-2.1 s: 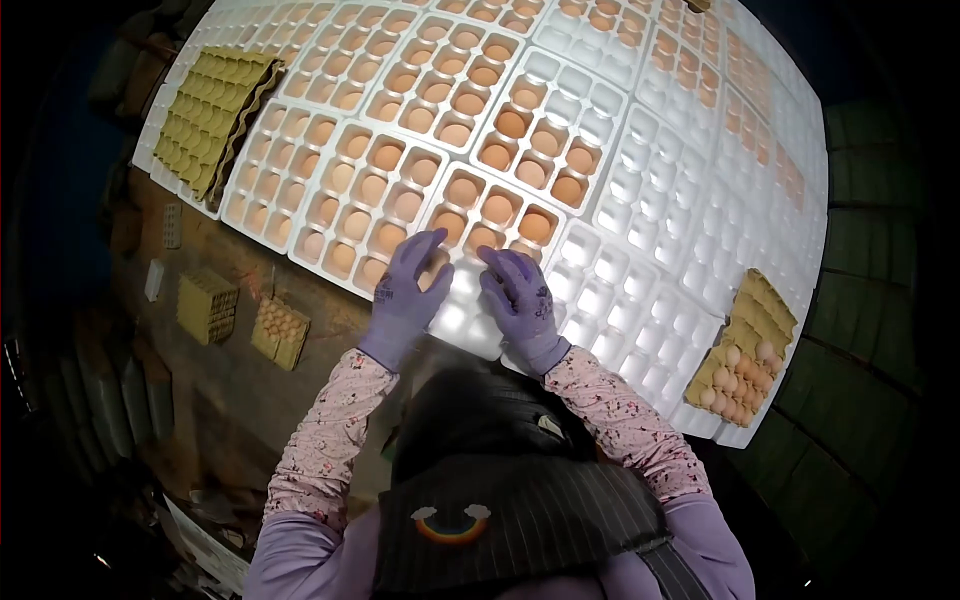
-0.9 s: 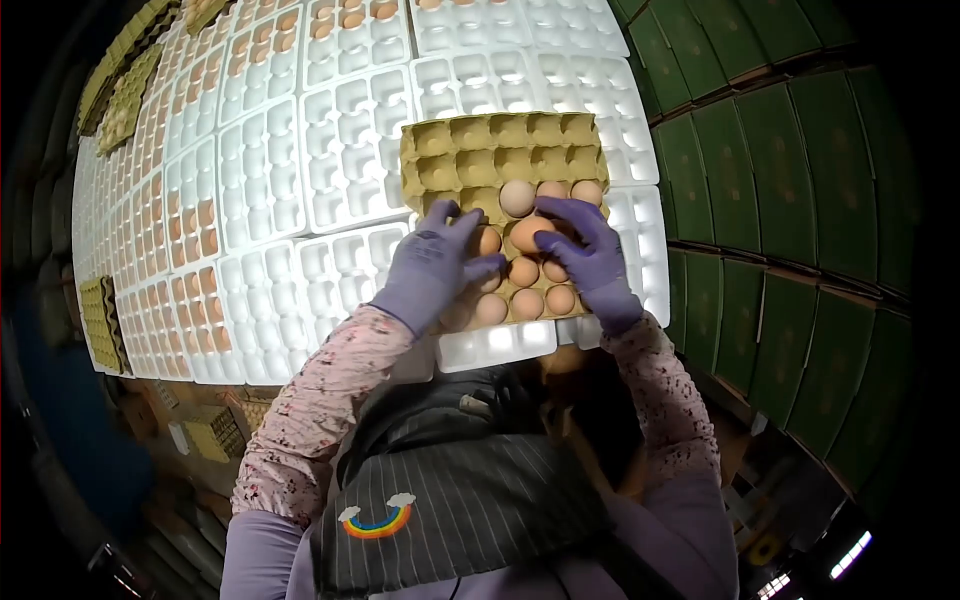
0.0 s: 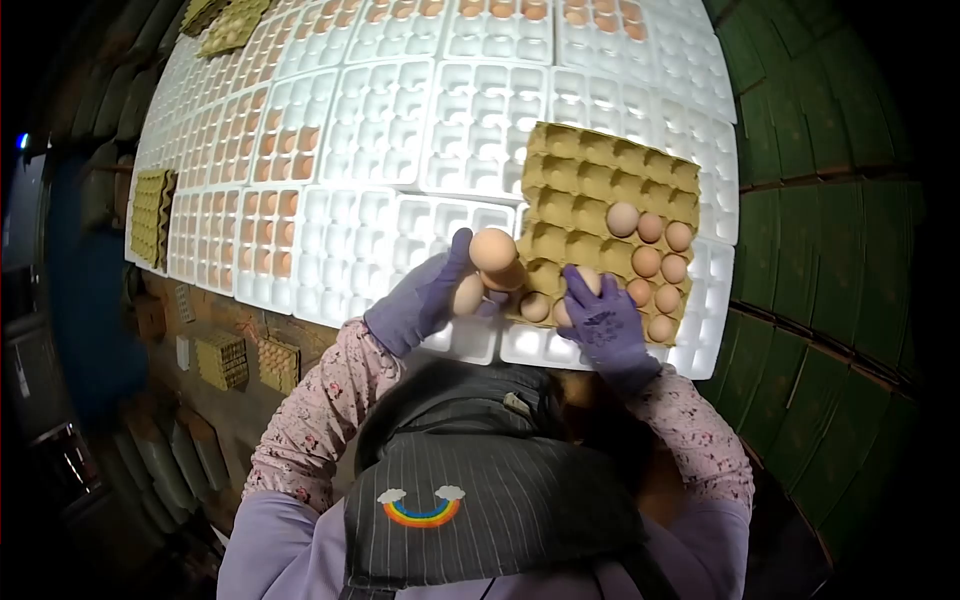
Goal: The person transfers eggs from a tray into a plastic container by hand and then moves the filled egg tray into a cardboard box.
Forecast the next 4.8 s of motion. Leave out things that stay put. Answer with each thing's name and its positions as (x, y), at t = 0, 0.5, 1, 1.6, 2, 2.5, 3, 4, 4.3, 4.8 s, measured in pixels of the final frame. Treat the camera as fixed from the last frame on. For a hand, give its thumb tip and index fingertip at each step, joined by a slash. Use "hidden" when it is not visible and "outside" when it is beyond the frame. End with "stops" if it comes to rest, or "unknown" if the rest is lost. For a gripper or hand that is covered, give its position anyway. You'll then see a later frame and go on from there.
large pale egg: (622, 217) (622, 217) (622, 217) (622, 217) (622, 217) (659, 210) (633, 214) (626, 219) stops
handful of brown eggs: (487, 267) (276, 314) (240, 286) (243, 285) hidden hidden hidden hidden hidden hidden
handful of brown eggs: (576, 292) (325, 317) (289, 298) (350, 309) stops
handful of brown eggs: hidden hidden hidden hidden (642, 226) (670, 218) (666, 245) (365, 369) (272, 273) (282, 242)
handful of brown eggs: hidden hidden hidden hidden (666, 247) (732, 263) (700, 287) (454, 342) (354, 279) (349, 268)
left hand: (463, 226)/(509, 264) (265, 308)/(291, 309) (257, 300)/(255, 278) (317, 292)/(314, 262) (499, 260)/(519, 236) (681, 209)/(676, 200) (640, 260)/(659, 228) (375, 359)/(393, 362) (302, 289)/(293, 265) (312, 252)/(312, 220)
right hand: (567, 324)/(576, 299) (312, 343)/(319, 311) (268, 307)/(275, 282) (344, 315)/(331, 292) (611, 289)/(621, 271) (717, 249)/(712, 231) (687, 307)/(691, 278) (462, 341)/(462, 323) (355, 298)/(348, 269) (350, 239)/(338, 209)

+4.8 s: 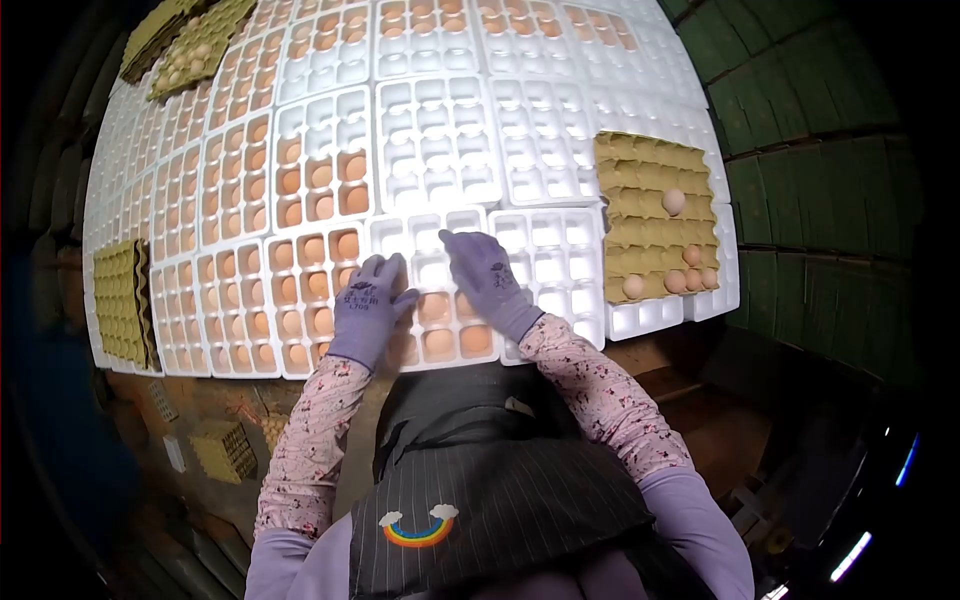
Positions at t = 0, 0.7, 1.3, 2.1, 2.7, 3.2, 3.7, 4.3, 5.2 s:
large pale egg: (674, 201) (674, 201) (674, 201) (674, 201) (674, 201) (674, 201) (674, 201) (705, 207) (393, 370)
handful of brown eggs: (393, 285) hidden hidden hidden (443, 289) hidden hidden hidden hidden
handful of brown eggs: (675, 280) (675, 280) (682, 278) (691, 274) (588, 306) (361, 214) (423, 223) hidden hidden
handful of brown eggs: (701, 267) (701, 267) (717, 265) (740, 262) (648, 268) (433, 231) (463, 228) (463, 228) hidden
left hand: (405, 292)/(394, 256) (622, 291)/(639, 266) (646, 278)/(646, 258) (685, 282)/(687, 269) (587, 297)/(587, 290) (386, 230)/(377, 202) (440, 169)/(434, 142) (460, 178)/(456, 143) (316, 288)/(320, 245)
right hand: (457, 267)/(442, 236) (641, 337)/(653, 315) (710, 284)/(708, 261) (752, 258)/(738, 245) (670, 249)/(639, 239) (416, 229)/(409, 192) (535, 249)/(547, 217) (711, 214)/(710, 197) (394, 371)/(397, 365)

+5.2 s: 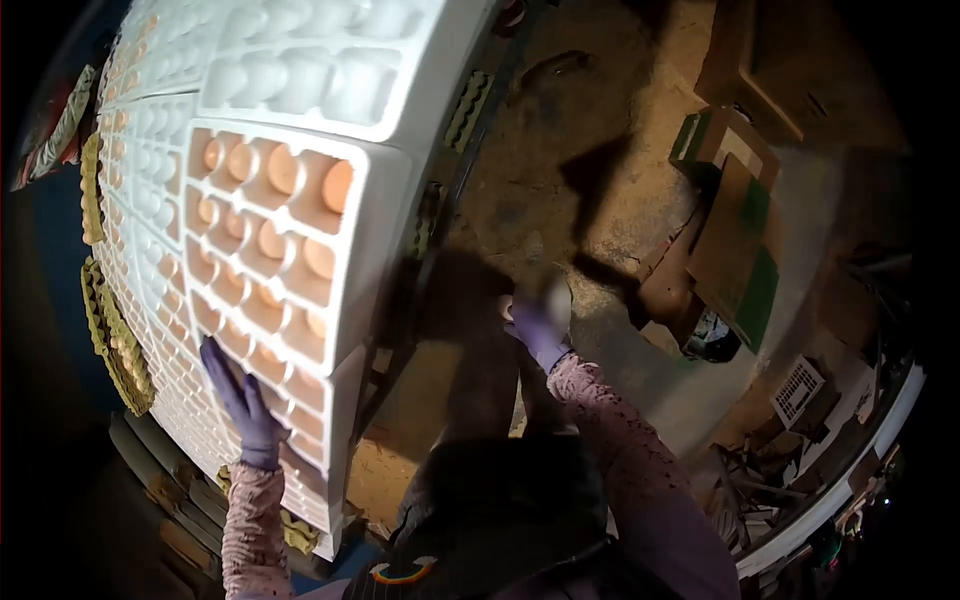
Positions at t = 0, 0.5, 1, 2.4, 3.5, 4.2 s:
yellow-green pulp egg tray: outside outside outside (225, 575) (214, 593) hidden
large pale egg: (509, 307) (401, 220) hidden hidden hidden hidden
left hand: (246, 373)/(208, 340) (259, 383)/(236, 358) (255, 382)/(215, 348) (275, 572)/(266, 553) (163, 405)/(123, 374) outside
right hand: (512, 308)/(511, 297) (427, 245)/(425, 238) (552, 251)/(564, 230) (295, 584)/(270, 580) (495, 462)/(491, 393) (864, 126)/(873, 107)

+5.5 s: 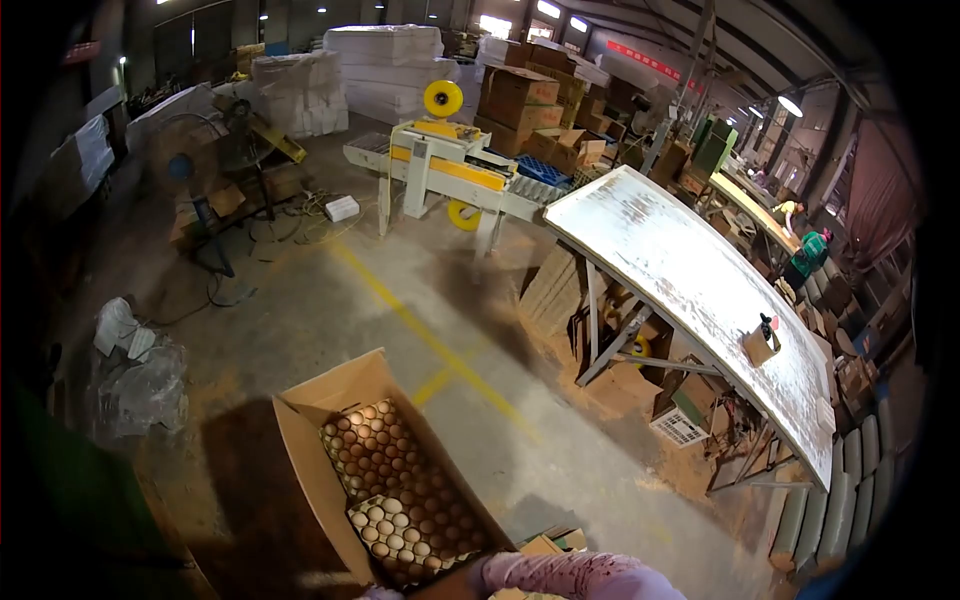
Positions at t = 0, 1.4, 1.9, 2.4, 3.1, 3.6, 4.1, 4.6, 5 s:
pulp tray of brown eggs: (413, 537) (408, 511) (414, 528) outside hidden hidden hidden hidden hidden
left hand: (395, 579)/(392, 576) (371, 514)/(364, 507) (352, 521)/(350, 511) outside unknown
right hand: (472, 587)/(466, 583) (448, 478)/(445, 483) (457, 477)/(447, 482) outside unknown

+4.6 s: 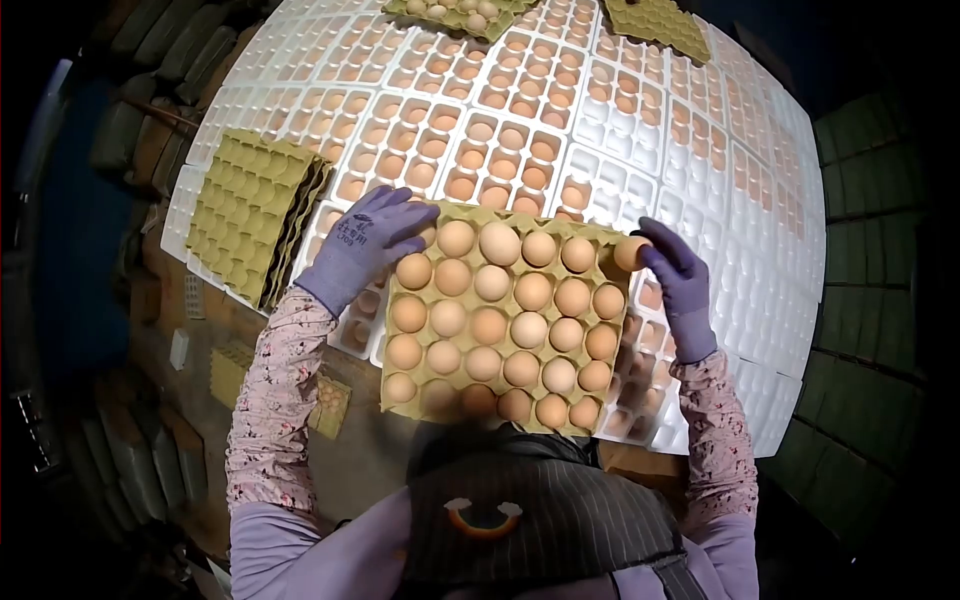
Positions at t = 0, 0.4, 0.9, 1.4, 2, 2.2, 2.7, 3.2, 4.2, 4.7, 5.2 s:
handful of brown eggs: (420, 229) (400, 231) (440, 217) (493, 205) (564, 198) (550, 177) hidden hidden hidden hidden hidden
handful of brown eggs: (630, 252) (587, 255) (556, 236) (638, 312) (645, 215) (645, 214) (629, 206) (607, 194) (607, 194) hidden hidden
large cream egg: (499, 243) (499, 243) (499, 243) (499, 243) (499, 243) (499, 243) (499, 243) (503, 240) (585, 288) (450, 187) outside
light brown egg: (414, 270) (414, 270) (414, 270) (414, 270) (414, 270) (414, 270) (414, 270) (374, 257) (446, 308) (422, 164) hidden
left hand: (414, 242)/(430, 209) (407, 210)/(419, 200) (435, 244)/(454, 203) (507, 161)/(541, 183) (618, 206)/(606, 184) (616, 171)/(610, 158) (486, 163)/(477, 139) (394, 248)/(404, 224) (430, 327)/(433, 274) (400, 195)/(402, 138) (404, 194)/(388, 158)
right hand: (649, 251)/(640, 227) (581, 265)/(587, 233) (552, 262)/(558, 231) (689, 291)/(632, 274) (650, 230)/(655, 208) (645, 204)/(645, 186) (607, 169)/(600, 143) (512, 256)/(495, 215) (608, 306)/(591, 253) (429, 114)/(404, 143) outside

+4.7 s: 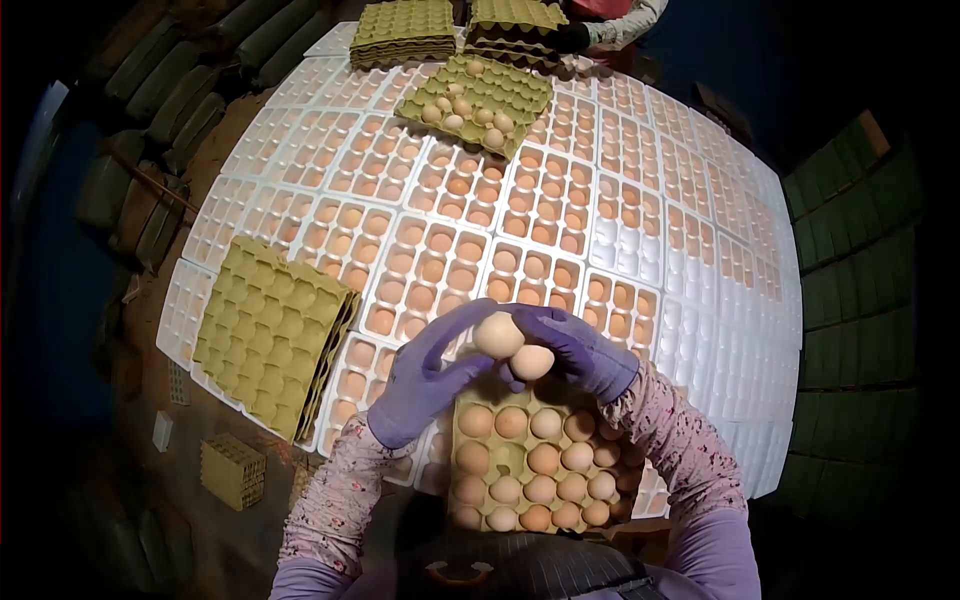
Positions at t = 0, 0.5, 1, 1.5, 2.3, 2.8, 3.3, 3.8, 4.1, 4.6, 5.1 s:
large cream egg: (531, 361) (494, 89) hidden hidden hidden hidden hidden hidden hidden hidden hidden
handful of brown eggs: hidden hidden (482, 437) (471, 405) (435, 429) (420, 420) (456, 430) (446, 463) (505, 456) (652, 410) (642, 355)
handful of brown eggs: hidden hidden (560, 417) (565, 429) (516, 459) (551, 477) (574, 426) (562, 458) (630, 485) (719, 425) (706, 391)
left hand: (486, 371)/(479, 311) (438, 328)/(419, 291) (435, 324)/(421, 291) (474, 433)/(485, 392) (435, 467)/(454, 437) (426, 453)/(440, 430) (465, 486)/(469, 453) (438, 486)/(472, 460) (551, 499)/(566, 478) (718, 404)/(699, 404) (687, 370)/(678, 345)
right hand: (529, 307)/(487, 319) (491, 93)/(495, 76) (592, 266)/(581, 243) (576, 425)/(567, 399) (508, 502)/(514, 477) (556, 491)/(539, 464) (552, 458)/(553, 417) (565, 474)/(565, 454) (664, 459)/(620, 445) (722, 430)/(715, 420) (700, 401)/(701, 385)

